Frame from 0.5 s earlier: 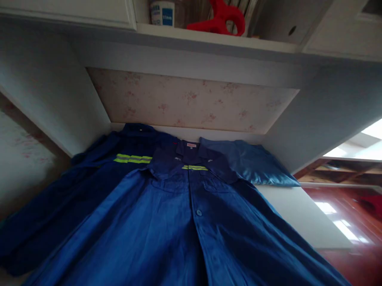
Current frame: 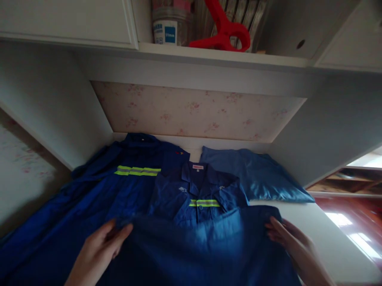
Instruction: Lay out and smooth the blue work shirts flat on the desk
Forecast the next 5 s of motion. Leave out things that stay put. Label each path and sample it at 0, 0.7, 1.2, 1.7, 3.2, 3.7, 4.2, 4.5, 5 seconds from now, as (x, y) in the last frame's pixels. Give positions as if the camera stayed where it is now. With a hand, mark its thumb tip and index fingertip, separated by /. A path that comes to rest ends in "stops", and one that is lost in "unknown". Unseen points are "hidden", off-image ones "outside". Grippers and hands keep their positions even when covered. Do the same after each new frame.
navy work shirt with thin yellow stripes: (200, 230) (199, 203) (203, 200) (244, 168) (268, 170) stops
royal blue shirt with wide reflective stripe: (101, 203) (101, 203) (101, 203) (101, 203) (125, 214) (144, 211) (177, 222) (180, 223) (180, 230)
left hand: (131, 225)/(122, 240) (151, 188)/(148, 185) (167, 185)/(165, 181) (213, 150)/(207, 141) unknown
right hand: (273, 221)/(270, 223) (242, 184)/(246, 182) (235, 187)/(233, 177) (278, 154)/(279, 149) (191, 166)/(192, 167) (200, 143)/(197, 141) (246, 168)/(249, 166) (244, 220)/(247, 209) (258, 262)/(252, 267)

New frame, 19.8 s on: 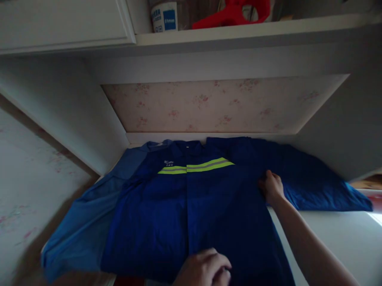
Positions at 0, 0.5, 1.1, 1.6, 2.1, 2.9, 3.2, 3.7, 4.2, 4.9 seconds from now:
royal blue shirt with wide reflective stripe: (188, 211) (188, 209) (188, 213) (188, 210) (188, 199) (187, 192) (187, 199) (187, 197) (188, 189) (188, 195)
left hand: (228, 278)/(234, 274) (151, 176)/(148, 165) (117, 173)/(114, 176) (142, 162)/(139, 159) (141, 163)/(138, 160) (141, 161)/(137, 159) (132, 165)/(125, 164) (137, 151)/(136, 151) (168, 171)/(169, 164) (169, 171)/(169, 164)
right hand: (265, 168)/(265, 171) (253, 226)/(257, 203) unknown

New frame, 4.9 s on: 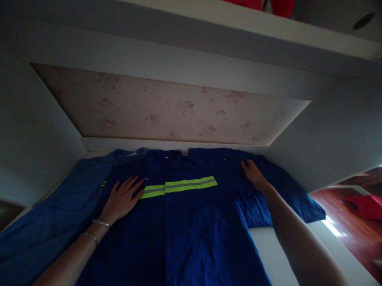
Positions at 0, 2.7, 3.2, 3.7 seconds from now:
royal blue shirt with wide reflective stripe: (167, 226) hidden (160, 248) (164, 244)

